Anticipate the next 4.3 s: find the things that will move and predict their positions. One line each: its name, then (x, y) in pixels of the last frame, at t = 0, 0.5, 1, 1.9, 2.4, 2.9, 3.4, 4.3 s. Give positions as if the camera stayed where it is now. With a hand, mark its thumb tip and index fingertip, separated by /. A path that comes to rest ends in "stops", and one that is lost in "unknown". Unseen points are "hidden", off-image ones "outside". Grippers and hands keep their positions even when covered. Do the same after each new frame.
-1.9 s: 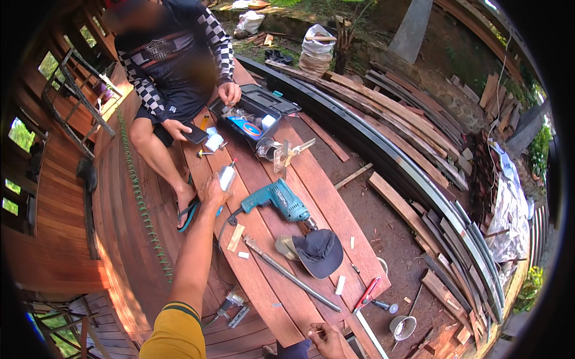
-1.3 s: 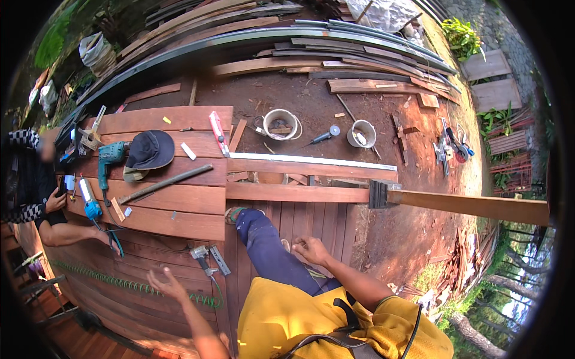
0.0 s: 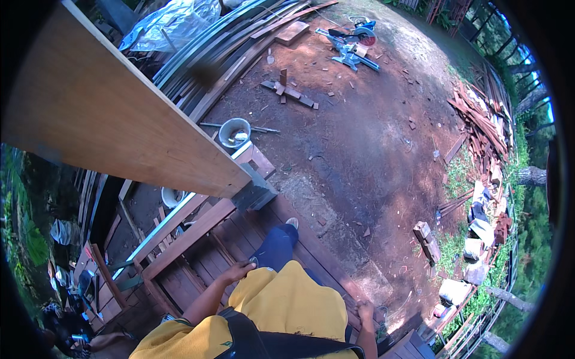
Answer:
grey bucket with small hardware: (234, 134) (234, 134) (234, 134) (234, 134) (243, 140) (261, 166) (255, 163) (255, 163)
left hand: (254, 261)/(253, 263) (300, 190)/(297, 191) (294, 158)/(286, 163) (269, 119)/(265, 133) (293, 103)/(291, 120) (289, 110)/(289, 126) (239, 113)/(238, 125) (121, 162)/(122, 166)
right hand: (358, 297)/(357, 301) (356, 215)/(354, 221) (351, 121)/(351, 123) (241, 126)/(234, 121) (253, 128)/(254, 129) (267, 149)/(264, 151) (207, 88)/(207, 91) (121, 127)/(121, 131)

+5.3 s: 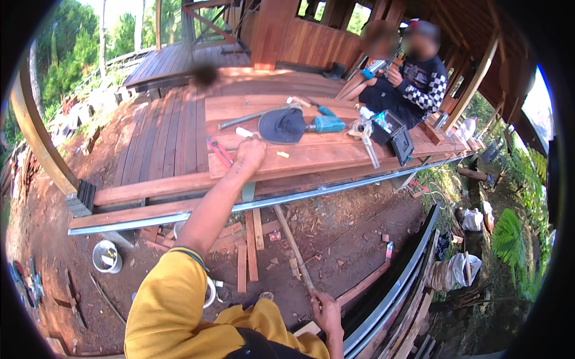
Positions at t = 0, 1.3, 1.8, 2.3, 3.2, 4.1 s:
red utility knife: (220, 152) (300, 257) (323, 269) (339, 247) (346, 247) (327, 265)
small metal router bit: hidden (279, 261) (314, 263) (322, 274) hidden hidden
left hand: (258, 149)/(257, 147) (278, 265)/(278, 255) (312, 265)/(317, 258) (315, 274)/(320, 265) (304, 276)/(307, 270) (309, 264)/(312, 260)
right hand: (314, 299)/(314, 292) (303, 263)/(296, 254) (320, 273)/(327, 267) (335, 247)/(341, 251) (347, 244)/(342, 246) (322, 265)/(321, 262)

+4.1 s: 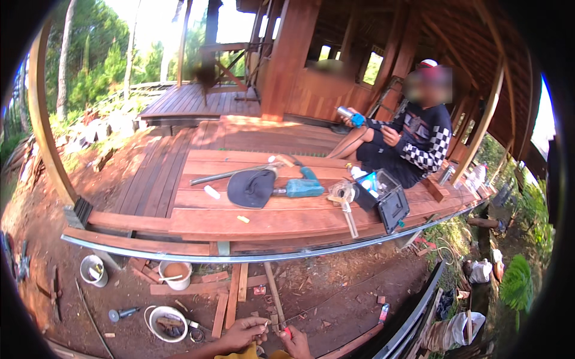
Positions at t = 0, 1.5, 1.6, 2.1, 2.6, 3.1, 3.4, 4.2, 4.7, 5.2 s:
red utility knife: (286, 332) (304, 346) (301, 346) (310, 343) (291, 339) (303, 340) (313, 315) (303, 315) (300, 321) (305, 323)
small yellow wood chip: (243, 219) (325, 177) (318, 181) (202, 209) (209, 153) (212, 172) stops
left hand: (261, 328)/(267, 324) (325, 182)/(321, 180) (318, 184)/(314, 182) (204, 209)/(203, 206) (207, 158)/(207, 156) (237, 219)/(244, 221) (286, 300)/(291, 301) (289, 310)/(297, 303) (286, 317)/(295, 310) (283, 314)/(292, 308)
right hand: (278, 331)/(281, 328) (294, 342)/(299, 343) (292, 344)/(297, 343) (299, 341)/(304, 335) (285, 340)/(290, 337) (283, 351)/(301, 336) (312, 315)/(308, 315) (294, 320)/(307, 316) (291, 323)/(304, 320) (296, 325)/(309, 325)

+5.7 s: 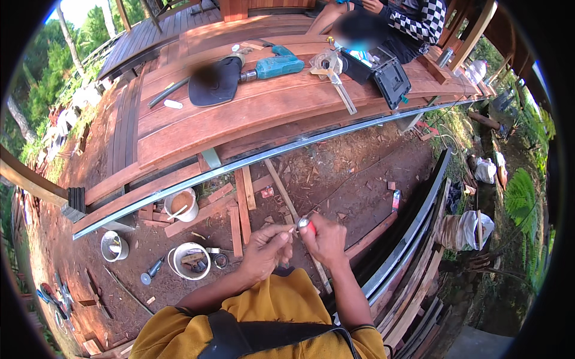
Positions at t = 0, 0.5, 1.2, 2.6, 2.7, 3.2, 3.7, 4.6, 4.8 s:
red utility knife: (308, 227) (300, 237) (314, 221) (299, 213) (300, 209) (339, 177) (350, 152) (377, 100) (380, 101)
left hand: (285, 237)/(296, 230) (282, 233)/(293, 226) (280, 221)/(288, 215) (259, 204)/(263, 195) (257, 199)/(260, 192) (185, 129)/(187, 127) (180, 68)/(167, 68) (186, 91)/(187, 83) (234, 48)/(237, 44)
right hand: (306, 221)/(319, 225) (290, 241)/(303, 237) (314, 219)/(316, 224) (293, 214)/(293, 207) (296, 208)/(295, 201) (324, 175)/(334, 178) (335, 151)/(340, 147) (356, 101)/(366, 96) (360, 102)/(370, 96)

